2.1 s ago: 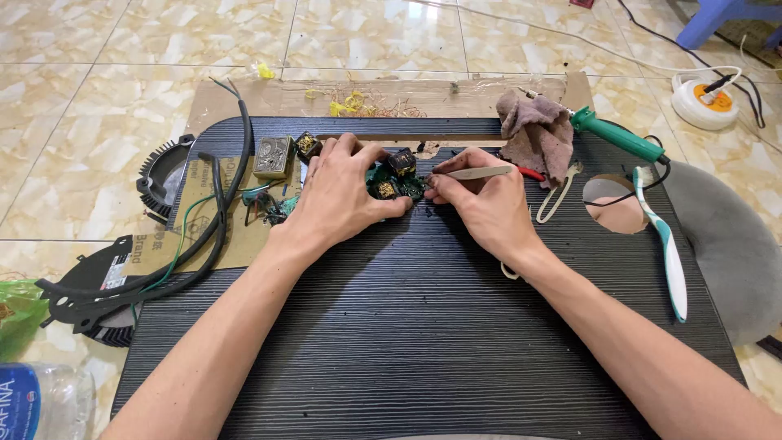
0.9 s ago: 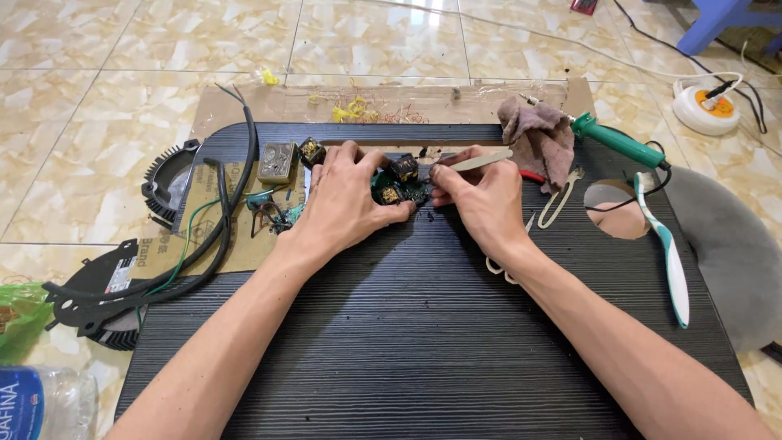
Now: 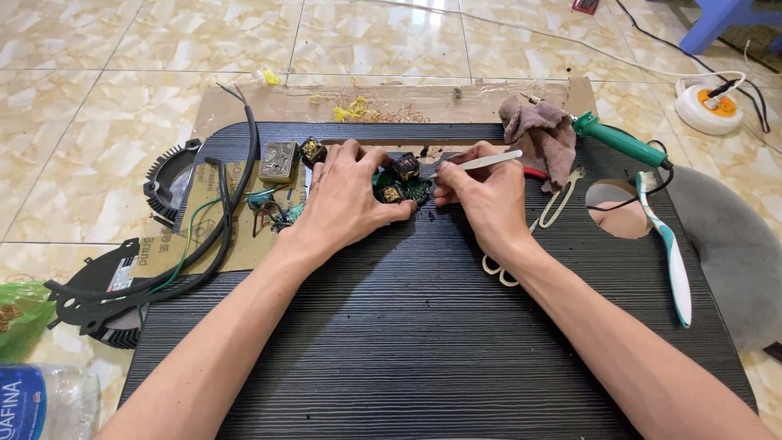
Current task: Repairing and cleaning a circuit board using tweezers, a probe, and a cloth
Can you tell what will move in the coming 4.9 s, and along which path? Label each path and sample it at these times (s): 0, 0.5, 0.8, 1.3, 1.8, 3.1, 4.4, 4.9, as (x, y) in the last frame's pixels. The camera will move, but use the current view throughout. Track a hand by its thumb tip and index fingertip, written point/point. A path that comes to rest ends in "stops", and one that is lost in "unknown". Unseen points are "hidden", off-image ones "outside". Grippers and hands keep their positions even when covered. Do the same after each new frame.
metal tweezers: (478, 163) (463, 176) (454, 190) (453, 183) (459, 193) (468, 186) (461, 186) (460, 184)
right hand: (440, 166)/(445, 167) (421, 183)/(429, 175) (412, 188)/(428, 187) (419, 176)/(433, 178) (418, 185)/(435, 188) (433, 174)/(447, 180) (415, 194)/(426, 188) (416, 188)/(423, 178)

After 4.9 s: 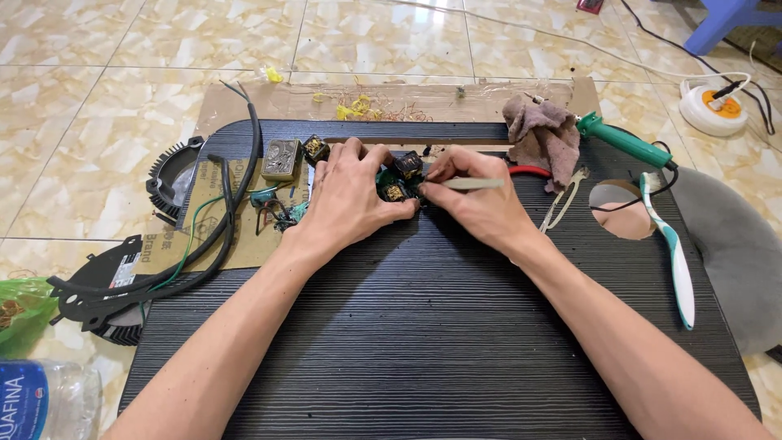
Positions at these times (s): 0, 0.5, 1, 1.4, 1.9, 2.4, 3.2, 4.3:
green circuit board: (384, 187) (385, 188) (384, 187) (383, 188) (382, 187) (383, 184) (393, 162) (399, 143)
metal tweezers: (463, 183) (464, 175) (453, 186) (448, 182) (461, 178) (449, 175) (464, 136) (476, 136)
left hand: (419, 205)/(391, 162) (421, 207)/(390, 165) (422, 206)/(390, 163) (417, 208)/(390, 164) (416, 208)/(389, 164) (415, 210)/(390, 165) (418, 188)/(387, 121) (405, 169)/(408, 117)
right hand: (419, 187)/(427, 178) (424, 180)/(430, 175) (412, 187)/(423, 186) (406, 181)/(412, 186) (416, 181)/(424, 177) (407, 178)/(416, 177) (428, 128)/(441, 120) (445, 141)/(440, 106)

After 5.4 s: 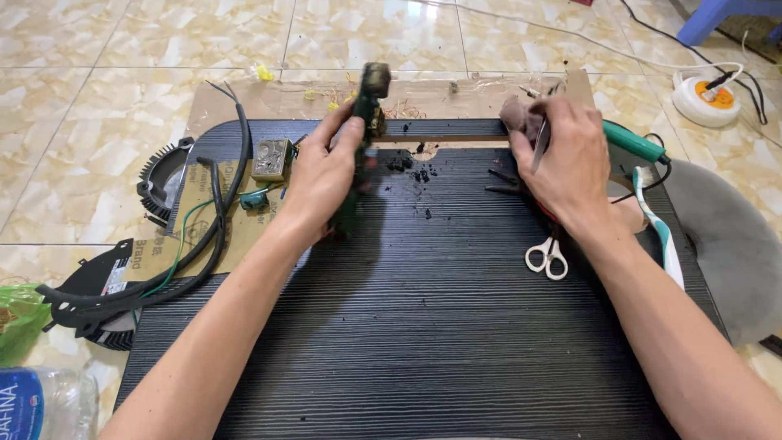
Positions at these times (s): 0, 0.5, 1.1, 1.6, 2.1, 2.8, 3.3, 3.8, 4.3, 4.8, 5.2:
green circuit board: (360, 153) (347, 157) (340, 157) (342, 160) (367, 184) (378, 195) (383, 200) (379, 198) (377, 196) (381, 200) (381, 202)
metal tweezers: (540, 142) (486, 292) (426, 158) (471, 189) (531, 169) (482, 170) (495, 160) (487, 157) (474, 166) (484, 145) (484, 139)
dirty mauve cloth: (525, 120) (425, 229) (400, 130) (458, 156) (521, 157) (554, 177) stops
left hand: (358, 123)/(365, 105) (323, 126)/(343, 114) (315, 127)/(342, 120) (323, 128)/(340, 120) (367, 152)/(384, 139) (390, 167)/(401, 138) (400, 211)/(413, 156) (399, 201)/(425, 138) (391, 198)/(419, 134) (396, 203)/(424, 137) (396, 205)/(424, 137)
right hand: (517, 139)/(534, 117) (440, 258)/(427, 250) (411, 140)/(409, 146) (471, 177)/(465, 159) (522, 157)/(525, 147) (445, 160)/(442, 148) (461, 145)/(460, 139) (441, 155)/(455, 148) (426, 157)/(437, 153) (429, 155)/(441, 152) (428, 152)/(437, 140)

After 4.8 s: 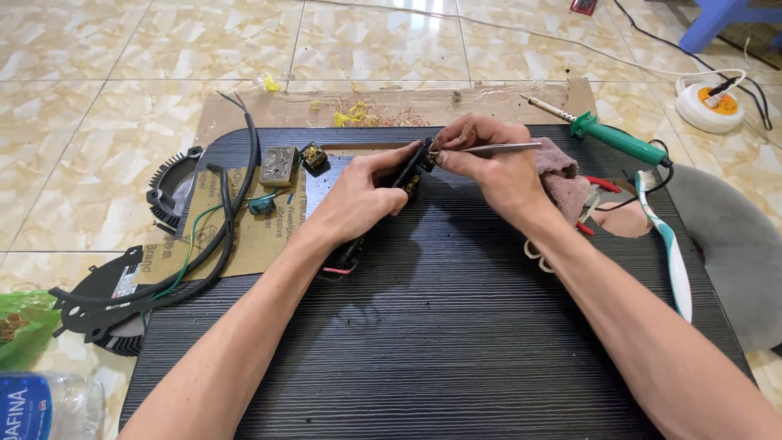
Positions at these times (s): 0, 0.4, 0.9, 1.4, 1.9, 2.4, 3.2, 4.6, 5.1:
green circuit board: (386, 203) (386, 204) (385, 203) (385, 201) (384, 203) (384, 202) (382, 203) (381, 202) (362, 193)
metal tweezers: (487, 148) (488, 142) (488, 138) (485, 148) (475, 149) (480, 131) (478, 138) (489, 154) (452, 175)
left hand: (401, 206)/(427, 141) (401, 207)/(428, 141) (400, 204)/(429, 138) (400, 207)/(428, 138) (401, 205)/(428, 139) (402, 204)/(428, 139) (398, 206)/(429, 140) (395, 198)/(418, 136) (363, 187)/(384, 140)
right hand: (433, 158)/(444, 155) (432, 155)/(441, 143) (435, 153)/(448, 143) (428, 161)/(444, 158) (426, 166)/(448, 164) (428, 152)/(433, 147) (427, 162)/(438, 155) (438, 159)/(454, 156) (421, 184)/(418, 192)

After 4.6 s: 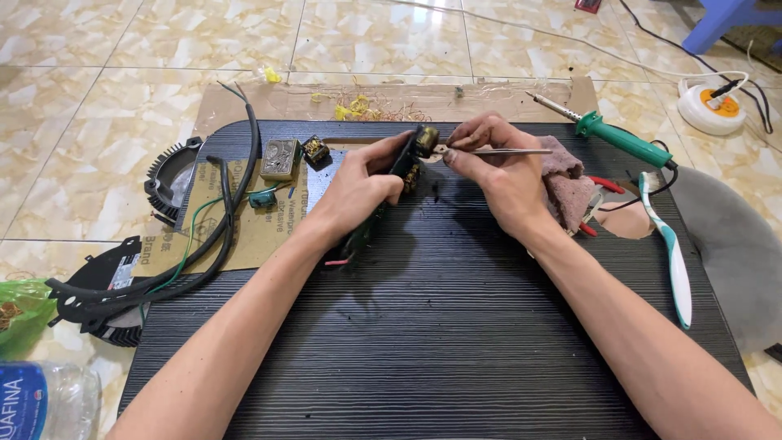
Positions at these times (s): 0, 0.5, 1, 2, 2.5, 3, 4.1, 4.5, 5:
green circuit board: (385, 198) (365, 188) (371, 196) (391, 207) (396, 213) (395, 214) (400, 215) stops
metal tweezers: (495, 152) (458, 172) (498, 127) (484, 143) (472, 145) (481, 143) (460, 164) (456, 165) (471, 148)
left hand: (400, 194)/(423, 132) (367, 182)/(388, 135) (376, 189)/(398, 125) (408, 195)/(418, 131) (408, 189)/(411, 132) stops
right hand: (443, 156)/(460, 153) (426, 181)/(422, 189) (469, 127)/(475, 121) (443, 144)/(453, 139) (434, 145)/(452, 139) (447, 139)/(458, 136) (422, 146)/(433, 147) (417, 143)/(430, 153) (425, 136)/(431, 131)

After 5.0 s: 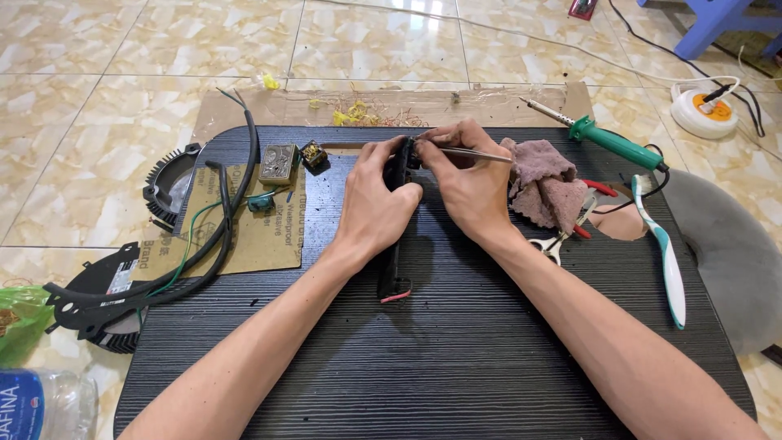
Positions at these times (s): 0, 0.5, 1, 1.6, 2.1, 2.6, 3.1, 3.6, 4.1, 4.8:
metal tweezers: (466, 152) (484, 135) (481, 134) (480, 133) (475, 130) (461, 148) (445, 170) (444, 179) (483, 131) (480, 130)
right hand: (420, 141)/(427, 136) (438, 123)/(452, 126) (448, 132)/(450, 126) (454, 121)/(445, 122) (439, 128)/(444, 120) (420, 144)/(426, 141) (416, 147)/(423, 156) (415, 149)/(422, 159) (451, 121)/(453, 117) (454, 124)/(449, 125)

